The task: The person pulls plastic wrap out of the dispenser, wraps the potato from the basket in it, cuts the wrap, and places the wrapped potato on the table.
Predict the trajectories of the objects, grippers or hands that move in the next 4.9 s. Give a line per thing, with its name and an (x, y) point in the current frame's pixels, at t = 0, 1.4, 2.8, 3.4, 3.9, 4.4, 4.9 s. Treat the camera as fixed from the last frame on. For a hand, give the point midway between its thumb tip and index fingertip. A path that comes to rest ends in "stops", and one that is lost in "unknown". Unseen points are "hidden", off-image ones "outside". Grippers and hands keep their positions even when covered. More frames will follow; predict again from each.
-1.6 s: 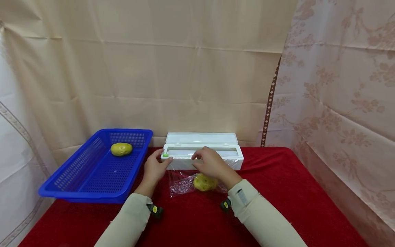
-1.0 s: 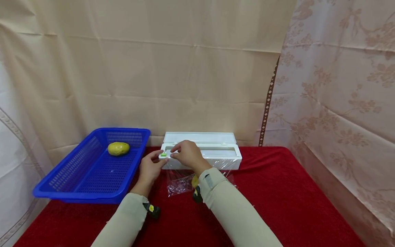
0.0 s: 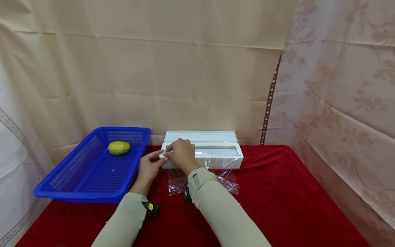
green slide cutter tab: (166, 154) (174, 155) (186, 154) (192, 154) (198, 154) (201, 154) (203, 154)
right hand: (165, 154) (173, 154) (187, 155) (194, 154) (200, 154) (203, 154) (205, 153)

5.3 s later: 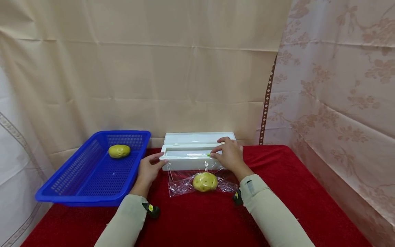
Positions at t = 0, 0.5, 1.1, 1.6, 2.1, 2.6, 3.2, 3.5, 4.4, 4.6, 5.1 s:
green slide cutter tab: (209, 155) (222, 155) (228, 154) (234, 154) (234, 154) (235, 154) stops
left hand: (166, 156) (166, 156) (165, 156) (166, 155) (166, 156) (166, 156) (166, 156) (166, 155) (167, 159) (167, 160) (165, 170)
right hand: (212, 154) (224, 154) (231, 154) (237, 155) (238, 155) (239, 155) (237, 153) (233, 157) (235, 160) (236, 161) (239, 171)

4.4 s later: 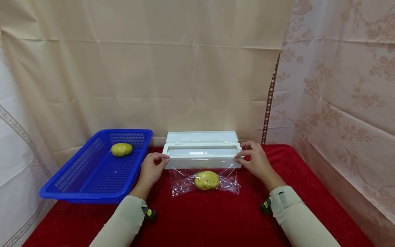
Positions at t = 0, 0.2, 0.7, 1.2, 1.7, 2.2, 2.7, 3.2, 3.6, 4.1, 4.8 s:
yellow potato: (207, 180) (207, 180) (207, 180) (207, 180) (207, 180) (207, 180) (207, 180) (207, 180) (207, 185) (205, 192) (205, 197)
clear plastic wrap sheet: (205, 173) (205, 174) (206, 179) (206, 183) (206, 183) (206, 182) (204, 182) (204, 181) (207, 186) (206, 196) (205, 201)
left hand: (169, 158) (168, 159) (166, 169) (168, 184) (170, 186) (171, 178) (205, 200) (205, 194) (201, 190) (197, 190) (196, 196)
right hand: (236, 159) (237, 161) (240, 171) (241, 184) (237, 186) (236, 178) (211, 170) (208, 174) (210, 180) (210, 189) (211, 191)

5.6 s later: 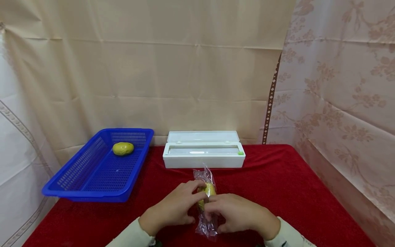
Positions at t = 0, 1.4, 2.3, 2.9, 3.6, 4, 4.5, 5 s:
left hand: (203, 210) (203, 202) (204, 193) (205, 195) (204, 197) (205, 201) stops
right hand: (215, 226) (212, 198) (213, 192) (210, 193) (207, 196) (207, 194) (210, 192) (214, 192)

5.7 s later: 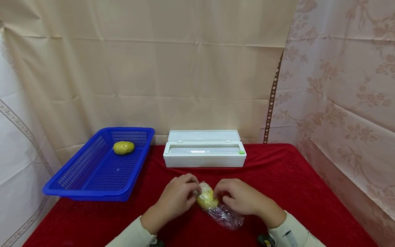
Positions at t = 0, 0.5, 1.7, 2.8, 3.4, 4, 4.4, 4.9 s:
clear plastic wrap sheet: (215, 206) (208, 204) (207, 196) stops
left hand: (199, 194) (199, 195) (207, 201) (206, 191) (204, 194) (204, 192) (206, 197) (205, 197)
right hand: (220, 198) (216, 197) (209, 201) (210, 191) (210, 194) (208, 195) (206, 198) (208, 195)

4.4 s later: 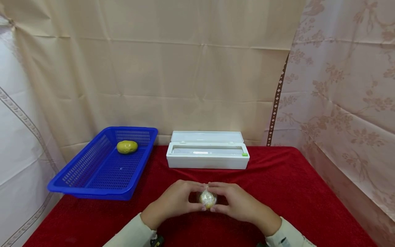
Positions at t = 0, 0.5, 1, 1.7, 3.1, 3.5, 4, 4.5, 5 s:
yellow potato: (207, 199) (207, 200) (207, 199) (208, 197) (208, 196) (209, 198) (213, 196) (231, 191) (253, 188)
clear plastic wrap sheet: (207, 198) (207, 198) (207, 197) (208, 196) (208, 195) (209, 198) (213, 196) (231, 191) (253, 188)
left hand: (208, 198) (208, 198) (206, 196) (205, 200) (206, 187) (205, 184) (208, 191) (226, 185) (245, 180)
right hand: (208, 199) (210, 197) (213, 198) (215, 202) (214, 190) (212, 192) (219, 188) (236, 184) (259, 181)

